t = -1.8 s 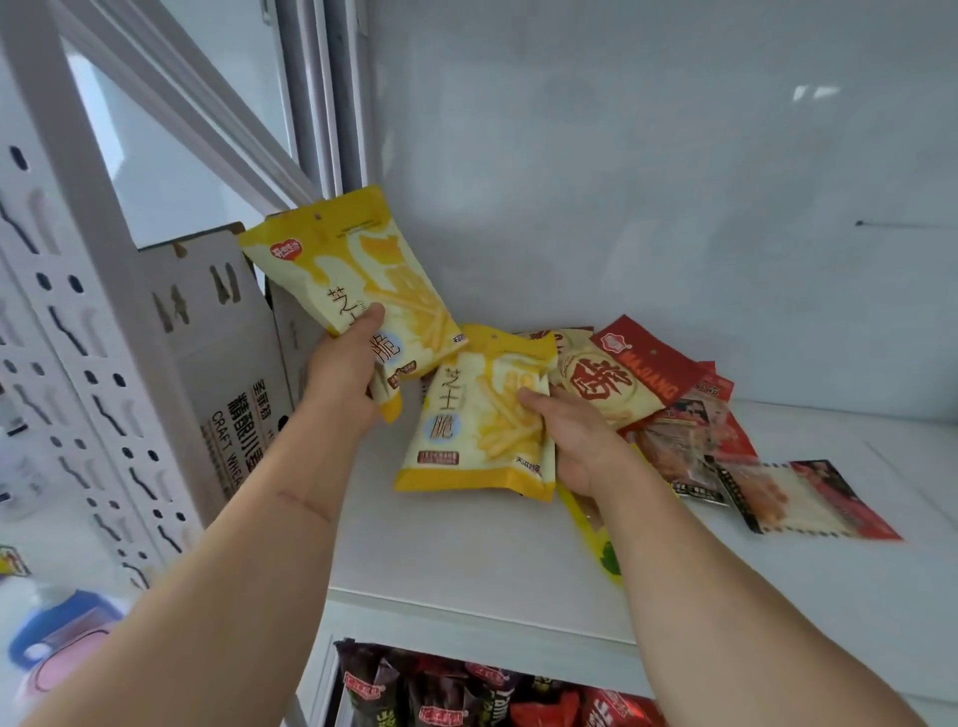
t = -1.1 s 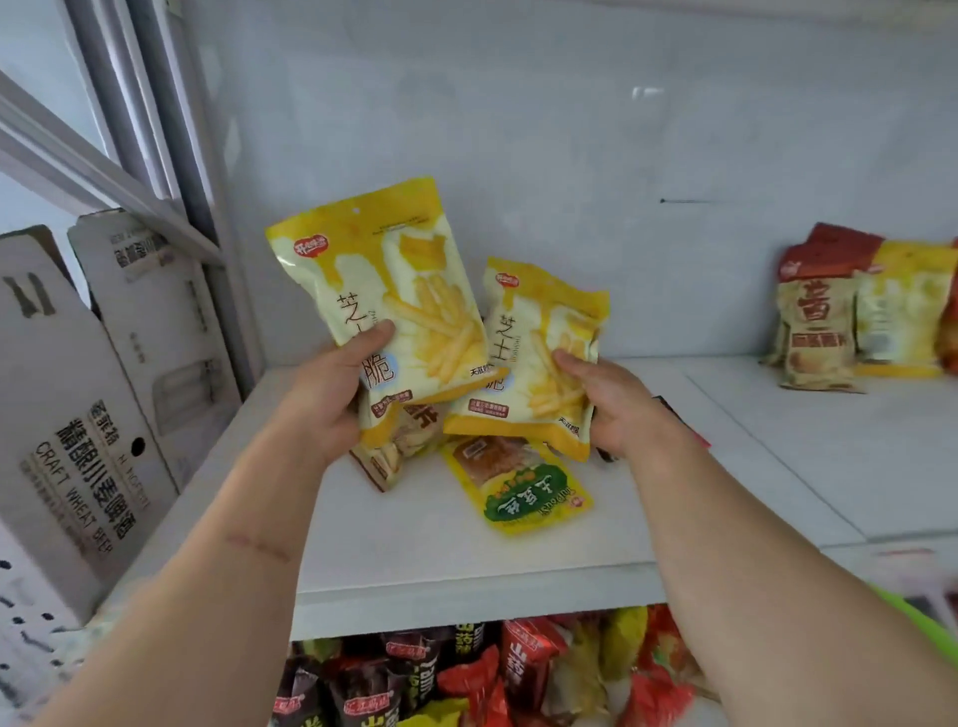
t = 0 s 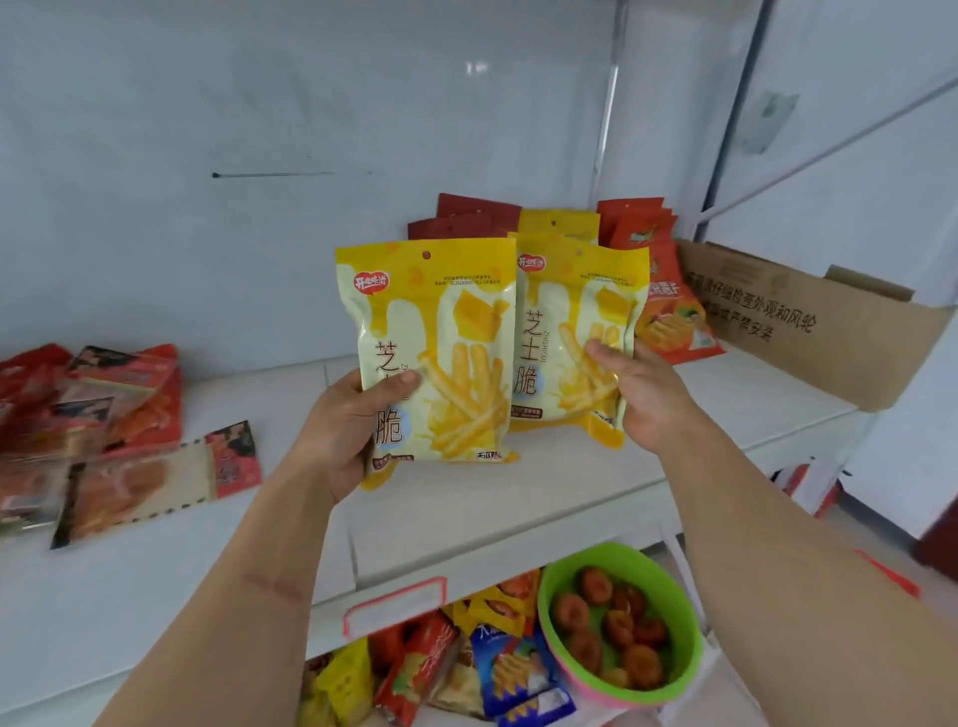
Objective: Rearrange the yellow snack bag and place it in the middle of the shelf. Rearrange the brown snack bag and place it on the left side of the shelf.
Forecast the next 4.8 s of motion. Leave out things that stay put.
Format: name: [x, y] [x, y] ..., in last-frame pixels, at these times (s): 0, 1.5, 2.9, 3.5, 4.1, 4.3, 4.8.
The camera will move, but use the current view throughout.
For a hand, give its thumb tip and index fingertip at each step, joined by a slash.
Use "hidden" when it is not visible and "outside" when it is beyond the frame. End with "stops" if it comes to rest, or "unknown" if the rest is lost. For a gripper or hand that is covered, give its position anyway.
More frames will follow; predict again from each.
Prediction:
yellow cheese crisps bag: [434, 352] [560, 308] [578, 298] stops
yellow cheese crisps bag: [573, 336] [587, 285] [556, 230] stops
left hand: [417, 379]/[423, 369] [558, 321]/[547, 307] [534, 333]/[524, 336] [310, 458]/[298, 461] outside outside outside
right hand: [586, 344]/[584, 328] [612, 261]/[586, 274] [583, 314]/[580, 325] [353, 421]/[356, 423] outside outside outside

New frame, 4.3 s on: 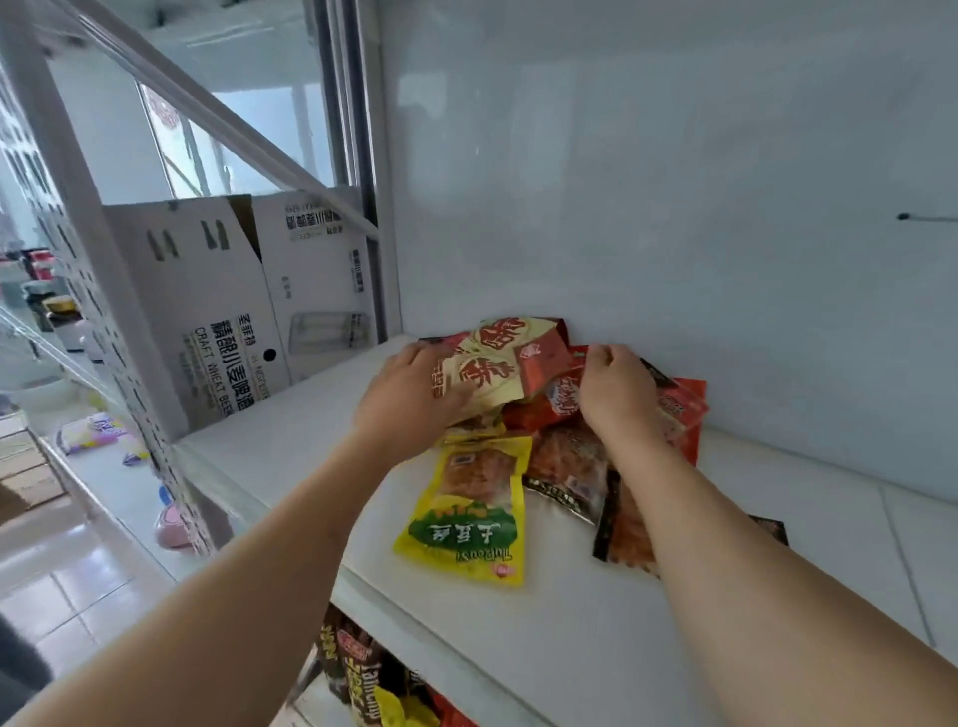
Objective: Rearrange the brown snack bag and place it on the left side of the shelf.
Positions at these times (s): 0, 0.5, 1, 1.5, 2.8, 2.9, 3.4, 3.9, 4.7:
brown Majiang chips bag: [486, 375] [461, 396] [442, 386] [454, 384] outside outside outside outside outside
brown Majiang chips bag: [506, 331] [483, 333] [465, 321] [558, 369] outside outside outside outside outside
left hand: [470, 379]/[449, 347] [463, 377]/[451, 354] [424, 358]/[436, 355] [429, 370]/[446, 376] outside outside outside outside outside
right hand: [602, 340]/[591, 362] [544, 350]/[539, 369] [514, 360]/[502, 361] [546, 336]/[547, 348] outside outside outside outside outside

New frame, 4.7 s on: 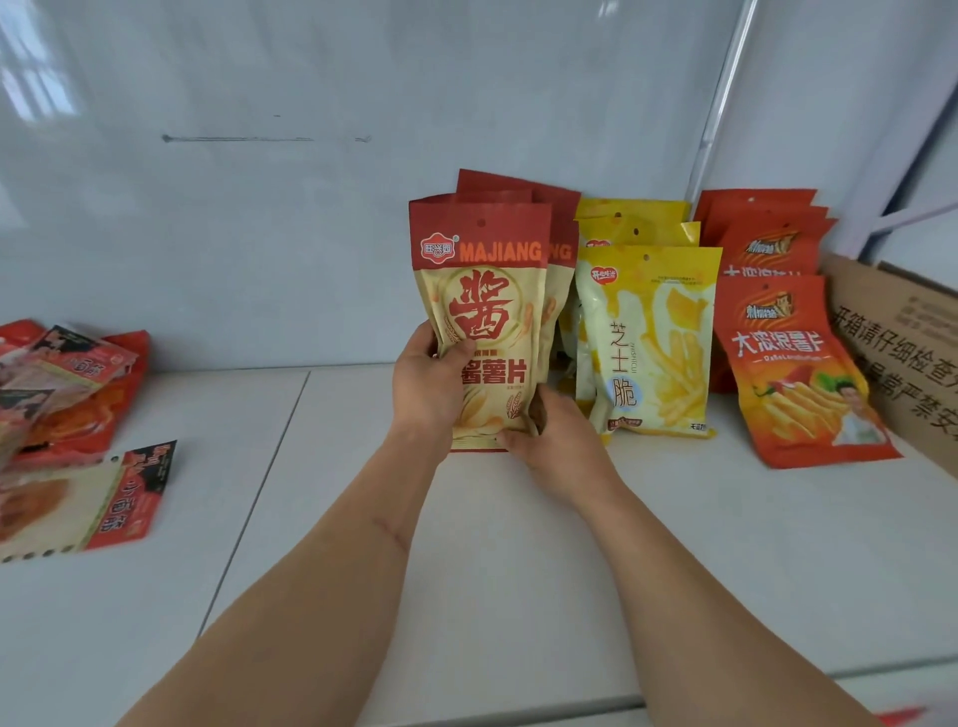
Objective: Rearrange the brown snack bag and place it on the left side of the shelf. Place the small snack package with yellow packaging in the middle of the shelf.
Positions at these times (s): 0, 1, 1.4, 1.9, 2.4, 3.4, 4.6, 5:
left hand: [467, 340]/[466, 322] [322, 467]/[310, 463] [26, 539]/[9, 543] outside outside outside outside outside
right hand: [492, 433]/[510, 393] [427, 475]/[434, 454] [134, 498]/[144, 477] outside outside outside outside outside

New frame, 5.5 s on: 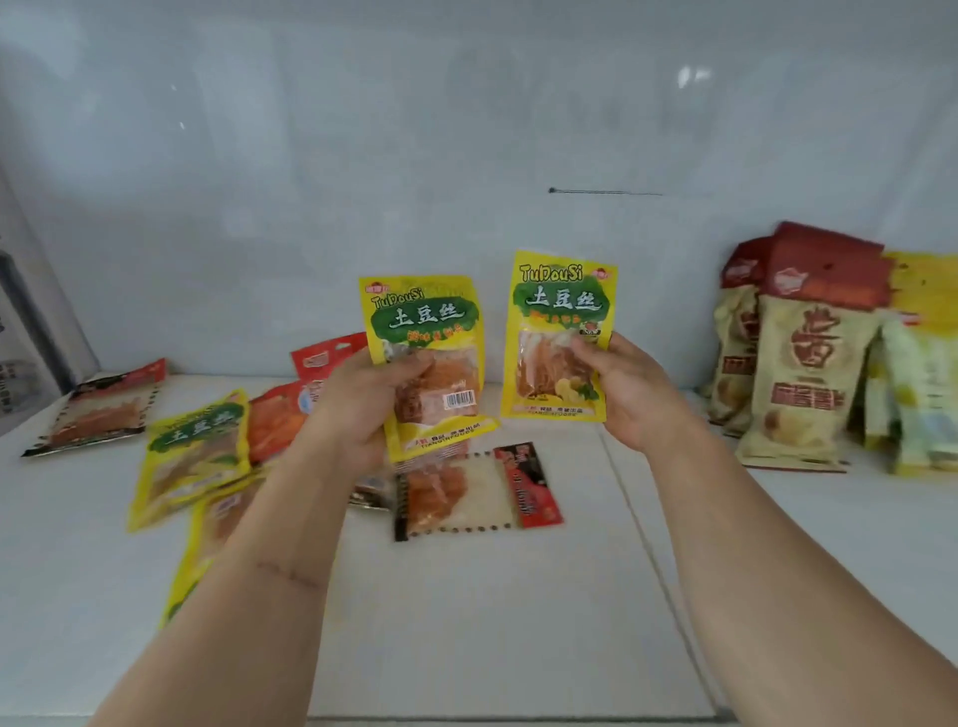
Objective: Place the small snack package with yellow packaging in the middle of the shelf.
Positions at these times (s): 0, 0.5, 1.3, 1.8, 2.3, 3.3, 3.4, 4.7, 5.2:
small yellow TuDouSi packet: [427, 364] [563, 361] [570, 361] [604, 360] [633, 350] [641, 338] stops
small yellow TuDouSi packet: [558, 336] [649, 353] [623, 348] [646, 343] [629, 340] [597, 333] stops
small yellow TuDouSi packet: [207, 537] [207, 537] [207, 537] [207, 537] [207, 537] [207, 537] [207, 537] [207, 537] [252, 556]
left hand: [430, 364]/[439, 349] [563, 364]/[571, 356] [570, 364]/[572, 352] [601, 365]/[603, 351] [622, 354]/[621, 347] [594, 358]/[574, 358] [589, 367]/[570, 364] [282, 495]/[317, 464] [300, 541]/[296, 527]
right hand: [567, 339]/[559, 335] [653, 350]/[650, 351] [614, 355]/[628, 346] [665, 345]/[659, 375] [632, 404]/[659, 401] [639, 410]/[672, 397] [638, 412]/[664, 398] [320, 425]/[331, 429] [345, 422]/[345, 427]

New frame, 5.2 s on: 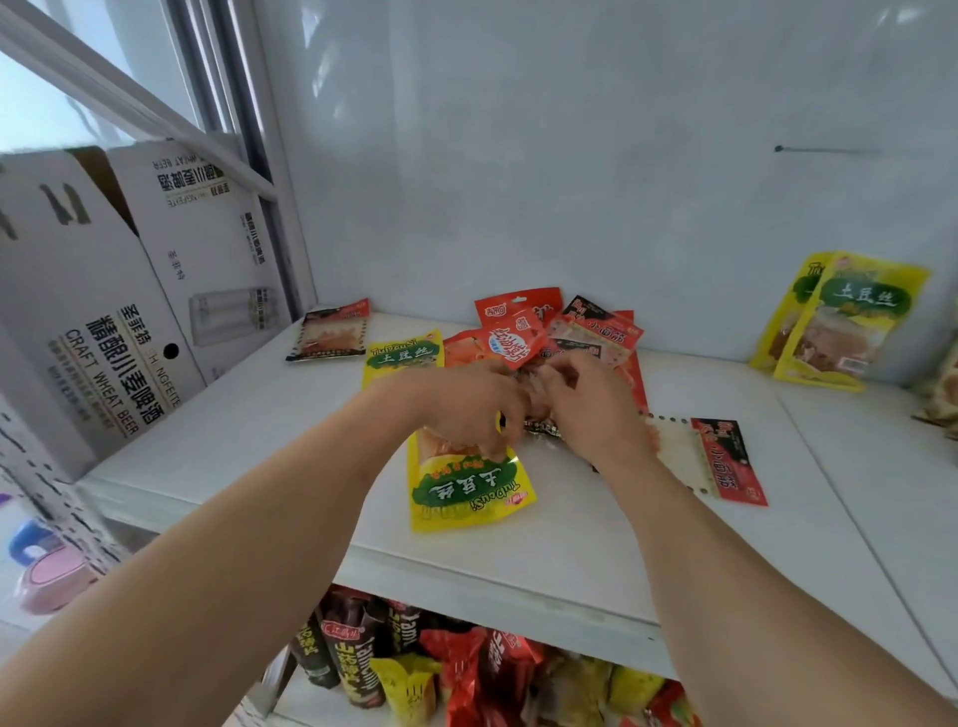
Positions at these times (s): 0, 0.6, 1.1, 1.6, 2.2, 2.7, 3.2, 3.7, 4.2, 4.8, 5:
small yellow TuDouSi packet: [467, 465] [409, 353] [325, 314] [342, 335] [386, 345] [478, 350] [631, 369] [759, 362] [814, 351] stops
small yellow TuDouSi packet: [401, 361] [401, 361] [397, 382] [413, 368] [475, 351] [580, 346] [785, 353] [895, 356] [840, 342] [816, 341] [816, 341]
left hand: [504, 460]/[506, 447] [391, 317]/[380, 307] [295, 292]/[285, 290] [314, 320]/[310, 318] [361, 330]/[361, 328] [464, 341]/[477, 342] [611, 356]/[628, 347] [768, 375]/[765, 355] [808, 365]/[797, 348] [799, 369]/[798, 348] [796, 368]/[798, 350]
right hand: [547, 364]/[542, 370] [468, 328]/[467, 332] [402, 335]/[403, 389] [380, 346]/[374, 364] [457, 347]/[442, 344] [555, 362]/[559, 351] [790, 389]/[791, 386] [914, 388]/[910, 384] [872, 365]/[873, 362] [830, 355]/[836, 359] [838, 353]/[843, 358]

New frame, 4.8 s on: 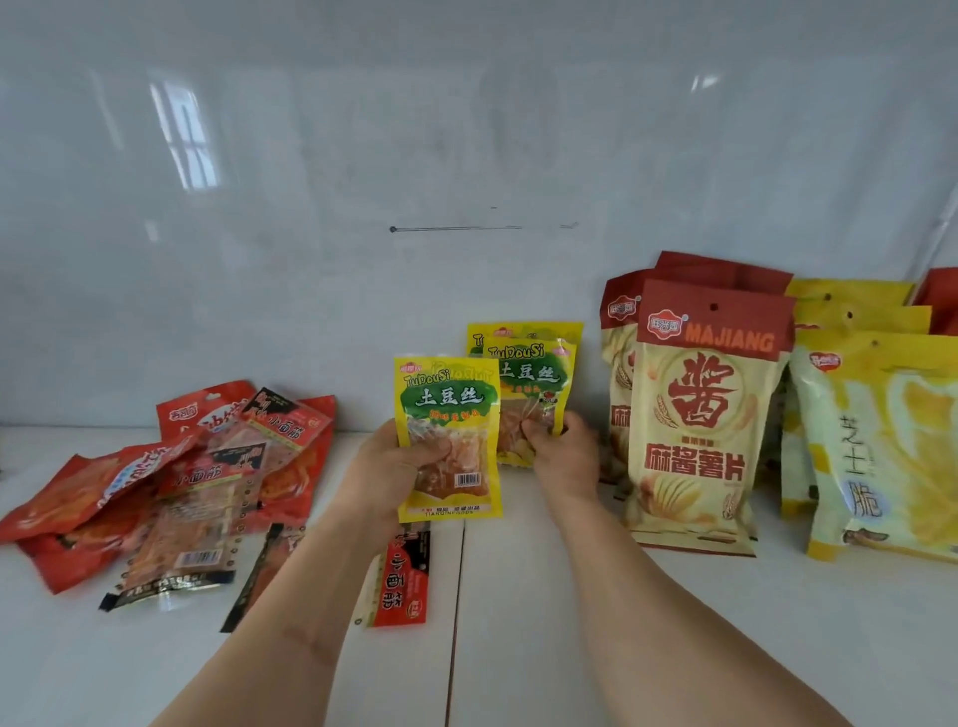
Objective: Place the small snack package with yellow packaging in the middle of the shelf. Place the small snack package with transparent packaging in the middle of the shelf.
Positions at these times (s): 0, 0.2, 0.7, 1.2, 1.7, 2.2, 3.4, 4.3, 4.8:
small yellow TuDouSi packet: [448, 436] [455, 436] [509, 420] [525, 407] [515, 423] [502, 456] stops
small yellow TuDouSi packet: [530, 400] [530, 400] [551, 371] stops
small transparent snack packet: [269, 432] [269, 432] [269, 432] [269, 432] [269, 432] [269, 432] [269, 432] [294, 455] [299, 456]
left hand: [448, 452]/[452, 427] [454, 448]/[458, 427] [510, 430]/[512, 411] [522, 413]/[512, 410] [474, 420]/[451, 419] [395, 476]/[390, 466] [200, 527]/[143, 480] [190, 525]/[140, 482] [156, 495]/[153, 506]
right hand: [519, 420]/[530, 422] [527, 416]/[538, 419] [545, 469]/[548, 462] [543, 456]/[556, 450] [544, 457]/[554, 461] [507, 479]/[516, 454] [278, 441]/[280, 471] [305, 444]/[283, 460] [306, 449]/[285, 462]

